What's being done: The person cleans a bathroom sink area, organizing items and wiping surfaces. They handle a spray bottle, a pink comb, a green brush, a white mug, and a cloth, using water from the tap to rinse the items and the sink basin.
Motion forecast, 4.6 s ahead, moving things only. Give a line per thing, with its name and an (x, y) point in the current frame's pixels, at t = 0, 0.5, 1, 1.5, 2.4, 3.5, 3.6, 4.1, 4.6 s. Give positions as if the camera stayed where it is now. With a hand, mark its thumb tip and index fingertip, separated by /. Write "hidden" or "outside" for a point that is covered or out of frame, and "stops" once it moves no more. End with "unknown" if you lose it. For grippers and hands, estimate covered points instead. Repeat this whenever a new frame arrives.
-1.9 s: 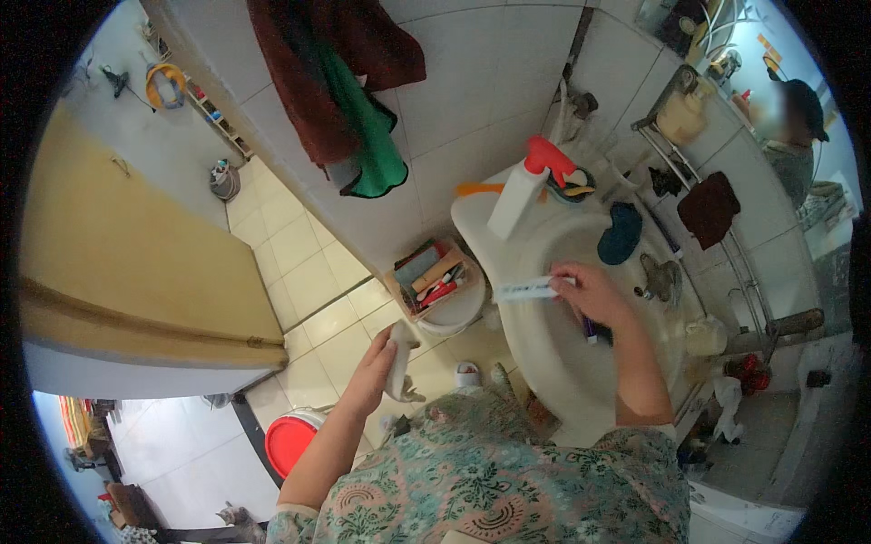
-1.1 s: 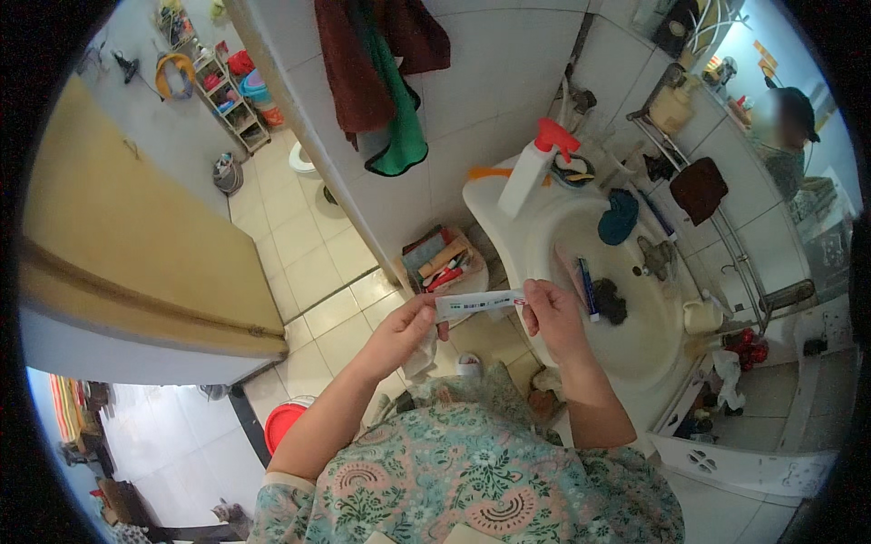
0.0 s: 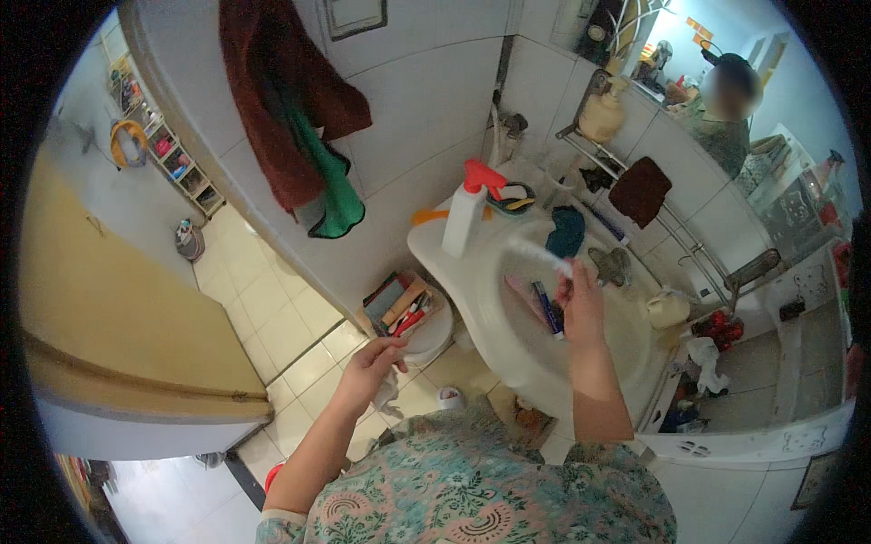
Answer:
white toothpaste tube: (544, 256) (565, 191) (553, 191) stops
white wiping cloth: (386, 392) (388, 387) (403, 362) (392, 381) (431, 361) (416, 355) (398, 365) (369, 397) (351, 421)
blue toothpaste tube: (547, 309) (547, 309) (547, 309) (545, 308) (452, 333) (404, 311) (381, 320) (378, 376) (416, 327)
blue toothpaste tube: (607, 224) (607, 224) (607, 224) (607, 224) (607, 224) (436, 322) (415, 331) (381, 371) (420, 326)
left hand: (394, 350)/(405, 347) (391, 351)/(399, 348) (397, 353)/(398, 333) (388, 373)/(390, 353) (420, 321)/(435, 326) (405, 310)/(417, 316) (384, 322)/(398, 328) (364, 358)/(375, 359) (335, 404)/(338, 399)
right hand: (579, 265)/(565, 265) (592, 187)/(588, 189) (522, 305)/(523, 302) (548, 336)/(562, 327) (573, 267)/(574, 260) (460, 335)/(460, 319) (438, 344)/(439, 327) (397, 390)/(396, 386) (415, 331)/(413, 339)

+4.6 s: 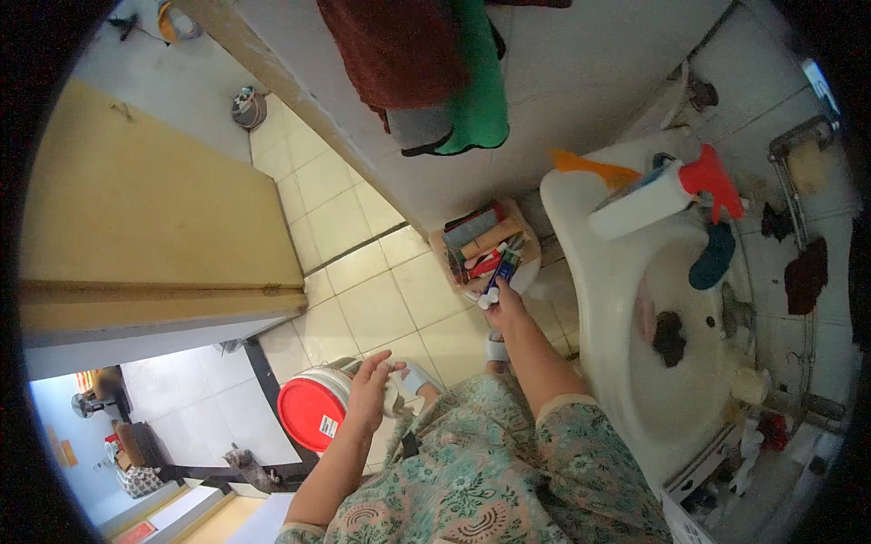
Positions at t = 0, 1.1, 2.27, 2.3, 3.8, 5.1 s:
white wiping cloth: (399, 386) (460, 353) (521, 357) (515, 350) (450, 391) (406, 394)
blue toothpaste tube: (501, 271) (490, 253) stops
blue toothpaste tube: (508, 273) (500, 256) stops
white spray bottle with red trigger: (656, 200) (656, 200) (656, 200) (656, 200) (538, 339) (484, 384)
left hand: (386, 363)/(390, 352) (431, 324)/(432, 299) (502, 359)/(508, 329) (491, 350)/(498, 324) (474, 360)/(462, 313) (415, 408)/(415, 369)
right hand: (498, 276)/(492, 282) (477, 368)/(478, 365) (585, 338)/(588, 293) (599, 320)/(607, 272) (539, 347)/(565, 279) (474, 392)/(499, 362)

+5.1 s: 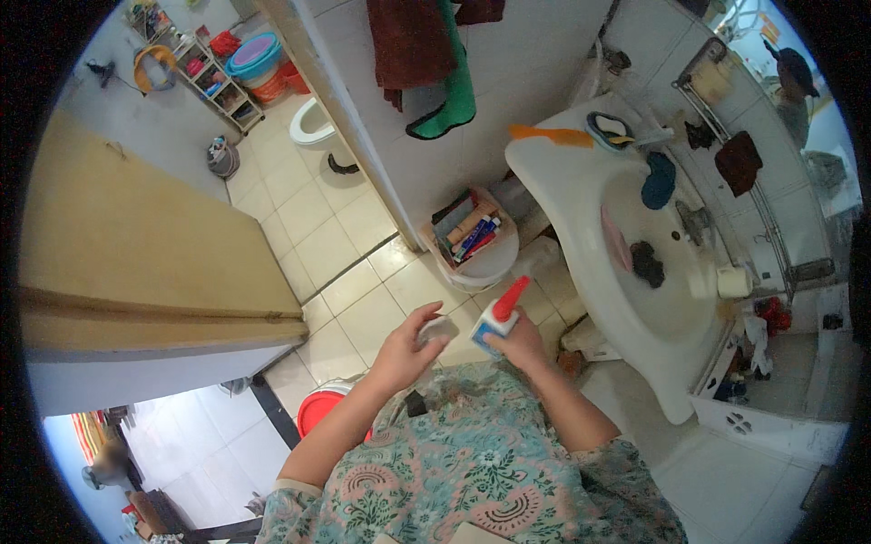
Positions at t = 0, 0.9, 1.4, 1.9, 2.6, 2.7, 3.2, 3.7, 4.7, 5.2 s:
white wiping cloth: (435, 330) (447, 316) (448, 328) (428, 327) (573, 181) stops
white spray bottle with red trigger: (498, 318) (503, 262) stops
pink comb: (618, 243) (618, 243) (618, 243) (618, 243) (618, 243) (618, 243) (599, 242) (613, 271) (616, 259) (633, 257)
left hand: (446, 339)/(438, 308) (438, 320)/(439, 304) (433, 327)/(435, 313) (410, 319)/(415, 304) (572, 197)/(576, 175) (563, 202)/(569, 177) (564, 207)/(572, 182) (488, 205)/(493, 192) (450, 261)/(457, 256) (490, 250)/(496, 246)
right hand: (490, 339)/(505, 309) (493, 264)/(509, 264) (481, 270)/(505, 261) (480, 303)/(478, 300) (641, 281)/(639, 274) (637, 282)/(642, 271) (602, 261)/(606, 250) (620, 288)/(621, 283) (625, 289)/(627, 282) (633, 284)/(639, 279)

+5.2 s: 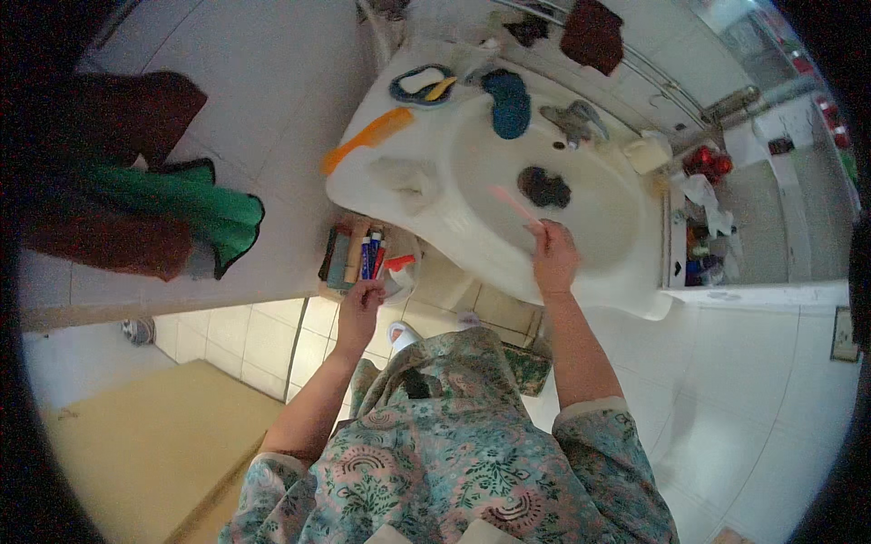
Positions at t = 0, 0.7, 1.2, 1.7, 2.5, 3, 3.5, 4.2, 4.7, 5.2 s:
pink comb: (520, 209) (525, 341) (500, 326) (539, 391) (422, 394) (393, 397) (401, 372) (334, 386) (454, 304) (462, 243)
left hand: (377, 295)/(380, 285) (468, 359)/(460, 352) (471, 371)/(474, 369) (492, 408)/(493, 407) (410, 425)/(402, 420) (383, 427)/(382, 427) (393, 406)/(393, 400) (329, 425)/(334, 410) (459, 376)/(448, 335) (390, 327)/(385, 311)
right hand: (537, 231)/(541, 221) (575, 346)/(579, 340) (581, 365)/(581, 350) (541, 377)/(518, 367) (555, 354)/(548, 356) (544, 357)/(535, 359) (529, 317)/(538, 289) (523, 269)/(548, 229) (472, 308)/(465, 294) (473, 256)/(470, 232)

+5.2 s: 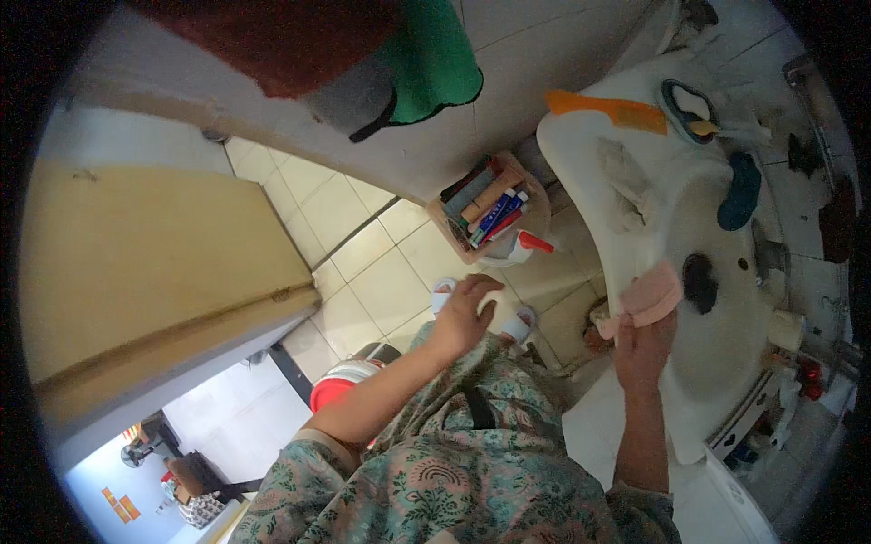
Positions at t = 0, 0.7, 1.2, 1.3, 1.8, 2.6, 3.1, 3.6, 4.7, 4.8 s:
pink comb: (642, 301) (514, 296) (514, 276) (521, 268) (516, 283) (521, 286) (531, 290) (535, 302) (537, 314) (532, 322)
left hand: (492, 306)/(498, 287) (454, 207)/(450, 178) (492, 242)/(485, 215) (486, 236)/(482, 206) (461, 223)/(463, 222) (492, 236)/(507, 224) (496, 218)/(506, 210) (498, 234)/(517, 232) (494, 220)/(504, 209) (490, 233)/(498, 220)
right hand: (631, 312)/(641, 284) (542, 308)/(542, 284) (516, 299)/(521, 289) (518, 294)/(523, 284) (516, 308)/(521, 299) (518, 311)/(526, 300) (529, 316)/(532, 308) (528, 324)/(541, 310) (521, 341)/(529, 328) (520, 342)/(528, 330)

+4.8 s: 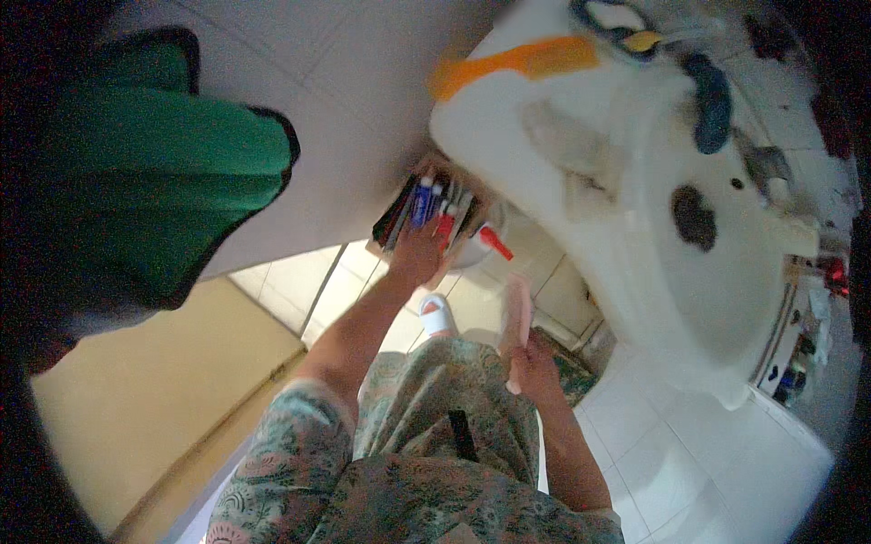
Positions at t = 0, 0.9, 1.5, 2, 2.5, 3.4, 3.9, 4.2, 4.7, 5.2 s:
pink comb: (517, 326) (572, 361) (390, 406) (220, 431) (166, 451) (103, 303) (91, 231) (97, 192) (108, 121) (107, 103)
left hand: (439, 246)/(442, 229) (503, 434)/(500, 408) (372, 467)/(377, 443) (235, 462)/(235, 446) (177, 472)/(187, 466) (106, 321)/(115, 318) (91, 242)/(96, 236) (96, 211)/(102, 197) (102, 133)/(112, 125) (104, 108)/(113, 102)
right hand: (511, 352)/(516, 336) (713, 360)/(700, 354) (690, 319)/(682, 340) (371, 418)/(361, 430) (178, 460)/(180, 437) (121, 260)/(127, 265) (102, 177)/(103, 187) (110, 146)/(112, 145) (154, 34)/(156, 35) (170, 2)/(173, 3)

